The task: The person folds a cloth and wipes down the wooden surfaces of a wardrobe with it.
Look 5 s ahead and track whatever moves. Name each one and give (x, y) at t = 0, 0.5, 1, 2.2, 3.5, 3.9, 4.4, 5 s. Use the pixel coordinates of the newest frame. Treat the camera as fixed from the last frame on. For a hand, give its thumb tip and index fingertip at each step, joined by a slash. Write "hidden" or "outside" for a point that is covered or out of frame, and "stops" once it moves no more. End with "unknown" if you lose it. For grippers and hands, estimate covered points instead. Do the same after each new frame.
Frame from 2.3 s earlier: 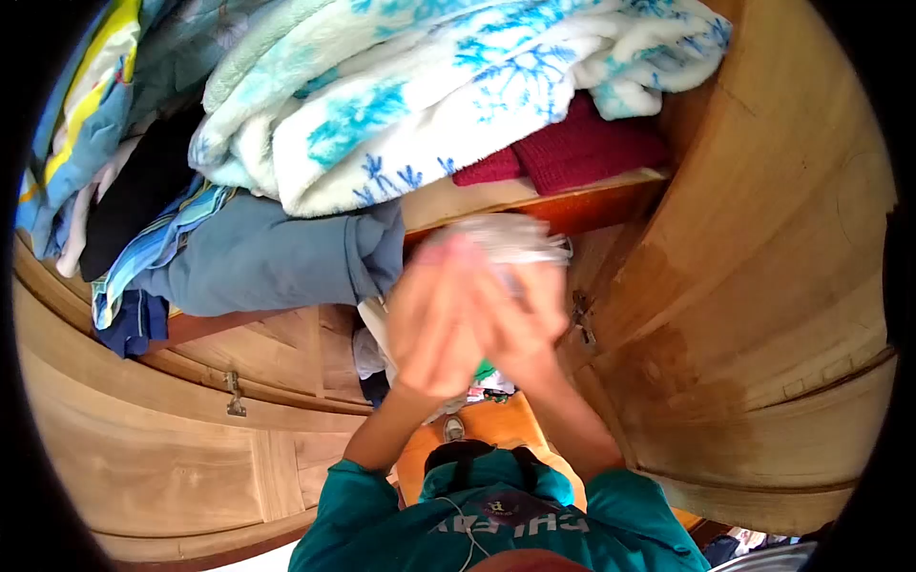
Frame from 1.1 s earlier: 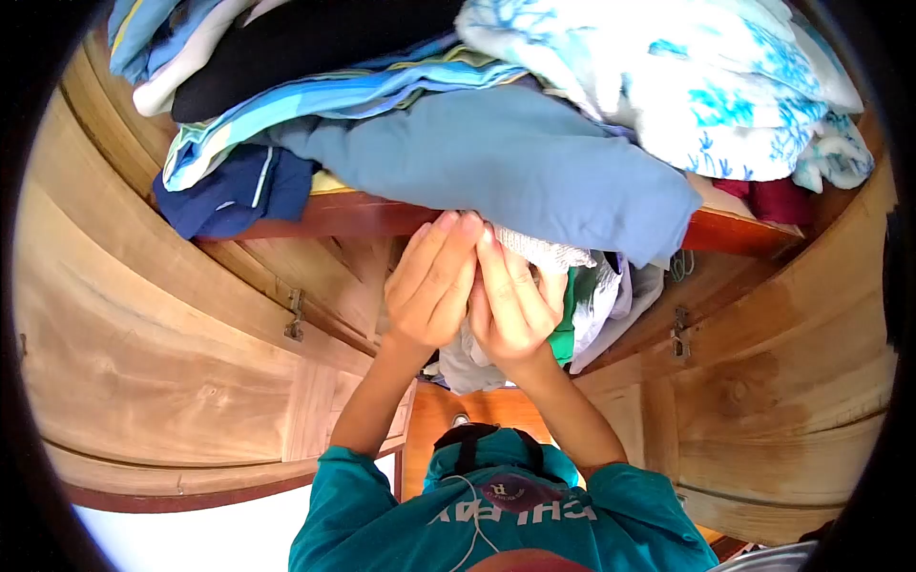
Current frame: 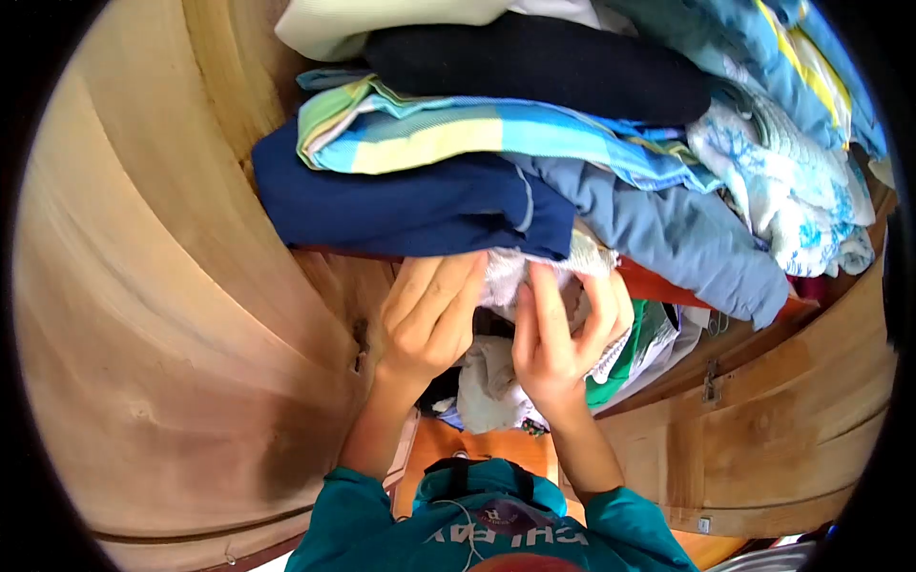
light gray cleaning cloth: (518, 275) (414, 270) (612, 272) (686, 274) (667, 406) (450, 499) (309, 553) (179, 562)
left hand: (473, 281)/(469, 255) (402, 278)/(373, 242) (595, 295)/(590, 274) (673, 279)/(681, 236) (663, 410)/(667, 391) (454, 501)/(428, 488) (325, 566)/(301, 570) (203, 571)/outside
right hand: (524, 292)/(529, 266) (414, 298)/(405, 262) (603, 307)/(617, 285) (694, 352)/(711, 325) (650, 407)/(667, 388) (462, 493)/(453, 484) (332, 541)/(309, 548) (198, 554)/outside

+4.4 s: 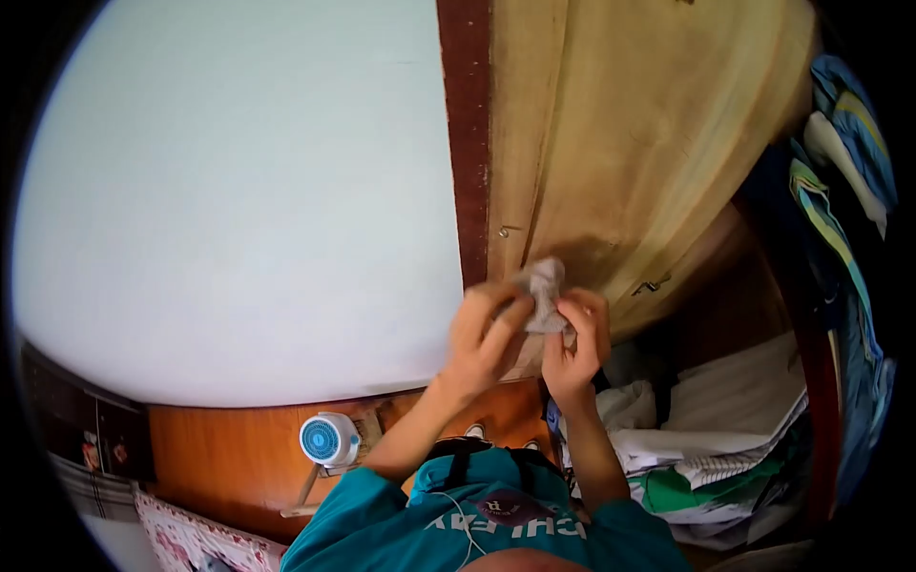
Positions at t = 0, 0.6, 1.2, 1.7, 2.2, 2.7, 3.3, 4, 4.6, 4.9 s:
light gray cleaning cloth: (541, 297) (481, 165) (492, 103) (514, 60) (621, 230) (620, 239) (586, 284) (569, 290) (598, 286) (609, 232)
left hand: (519, 319)/(528, 293) (466, 196)/(470, 178) (476, 142)/(482, 118) (513, 114)/(524, 84) (578, 254)/(606, 215) (588, 223)/(595, 214) (592, 247)/(588, 244) (561, 267)/(565, 252) (575, 321)/(584, 280) (578, 239)/(594, 225)
right hand: (556, 314)/(558, 294) (501, 187)/(486, 168) (519, 134)/(509, 107) (556, 110)/(548, 70) (625, 242)/(636, 202) (634, 237)/(646, 211) (614, 260)/(614, 245) (624, 331)/(622, 301) (615, 283)/(629, 268) (630, 232)/(639, 230)

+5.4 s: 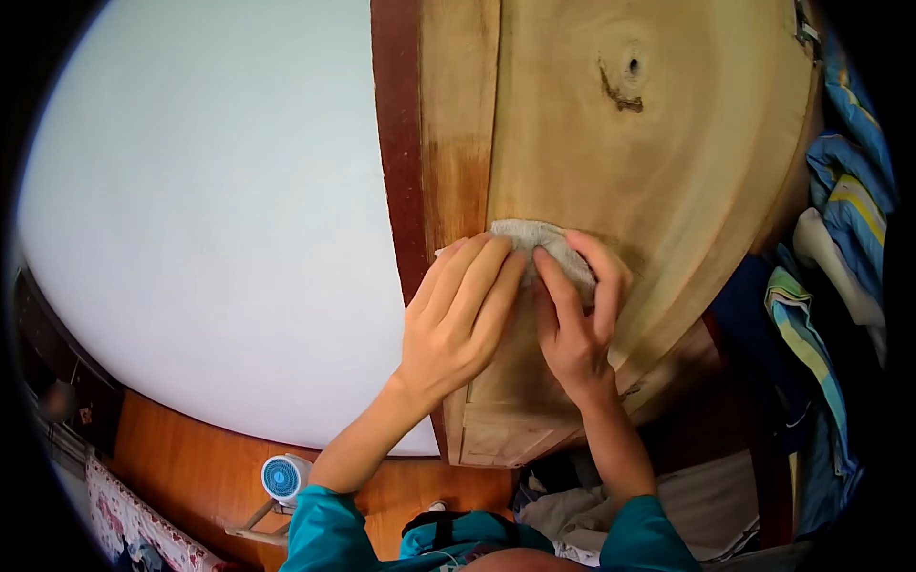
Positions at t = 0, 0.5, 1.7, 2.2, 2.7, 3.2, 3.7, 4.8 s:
light gray cleaning cloth: (530, 246) (549, 202) (529, 305) (547, 312) (537, 361) (612, 307) (603, 305) (627, 246)
left hand: (498, 293)/(517, 256) (520, 222)/(525, 187) (512, 341)/(519, 315) (529, 343)/(538, 323) (519, 382)/(532, 371) (581, 336)/(603, 322) (584, 328)/(593, 313) (613, 269)/(624, 252)
right hand: (552, 279)/(540, 251) (560, 225)/(553, 199) (552, 340)/(547, 325) (566, 340)/(560, 331) (552, 387)/(547, 376) (628, 337)/(630, 325) (605, 324)/(608, 315) (644, 274)/(647, 256)

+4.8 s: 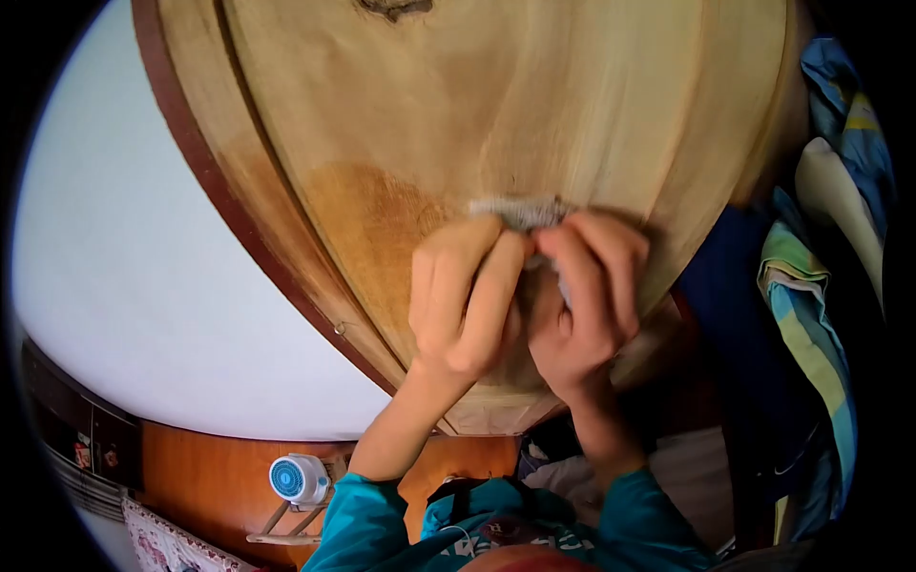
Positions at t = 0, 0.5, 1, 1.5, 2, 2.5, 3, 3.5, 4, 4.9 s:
light gray cleaning cloth: (524, 216) (518, 313) (563, 290) (631, 284) (619, 260) (572, 329) (537, 301) (495, 331) (445, 350) (438, 373)
left hand: (512, 249)/(515, 228) (512, 336)/(513, 325) (544, 320)/(551, 303) (601, 326)/(615, 305) (609, 292)/(622, 275) (541, 355)/(553, 339) (510, 330)/(515, 317) (467, 360)/(475, 341) (423, 372)/(423, 363) (419, 395)/(423, 382)
right hand: (559, 251)/(551, 228) (535, 332)/(535, 322) (573, 317)/(573, 302) (630, 316)/(637, 312) (627, 289)/(635, 278) (569, 350)/(568, 341) (538, 325)/(534, 316) (502, 351)/(494, 344) (444, 373)/(440, 364) (447, 385)/(437, 380)

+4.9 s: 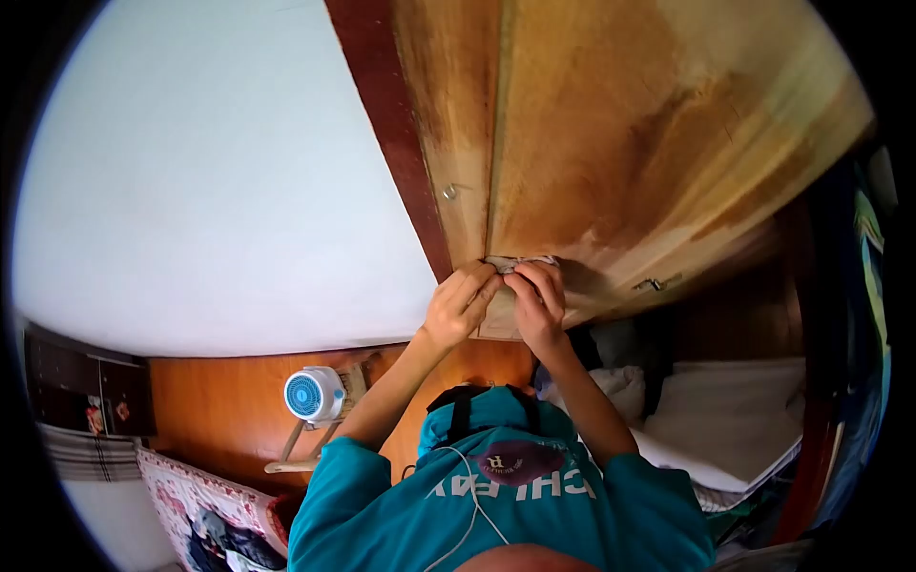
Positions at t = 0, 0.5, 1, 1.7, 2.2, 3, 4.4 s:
light gray cleaning cloth: (510, 265) (525, 263) (534, 276) (602, 239) (579, 280) (614, 277) (648, 268)
left hand: (485, 291)/(494, 275) (499, 299)/(515, 274) (515, 303)/(527, 284) (579, 260)/(599, 245) (560, 299)/(576, 287) (585, 297)/(601, 285) (631, 291)/(649, 277)
right hand: (518, 279)/(511, 272) (540, 277)/(536, 274) (546, 293)/(541, 285) (615, 255)/(616, 253) (591, 292)/(590, 286) (615, 292)/(613, 285) (663, 277)/(665, 279)

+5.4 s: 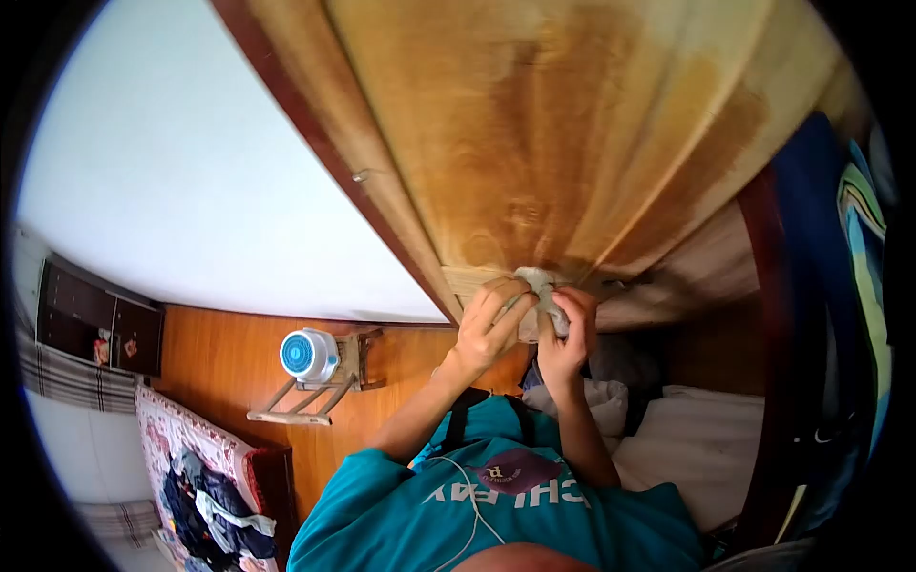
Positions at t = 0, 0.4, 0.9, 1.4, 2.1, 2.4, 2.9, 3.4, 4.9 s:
light gray cleaning cloth: (541, 290) (416, 237) (399, 213) (402, 224) (369, 171) (406, 210) (343, 152) (359, 188) (427, 235)
left hand: (518, 308)/(530, 294) (407, 261)/(409, 250) (391, 233)/(387, 221) (393, 234)/(392, 231) (363, 192)/(357, 182) (395, 232)/(393, 221) (333, 186)/(323, 171) (355, 212)/(340, 208) (413, 253)/(413, 247)
right hand: (547, 306)/(555, 294) (441, 251)/(432, 236) (413, 224)/(400, 216) (411, 237)/(404, 229) (382, 189)/(363, 179) (416, 227)/(408, 220) (362, 183)/(335, 167) (357, 219)/(335, 206) (433, 248)/(425, 239)

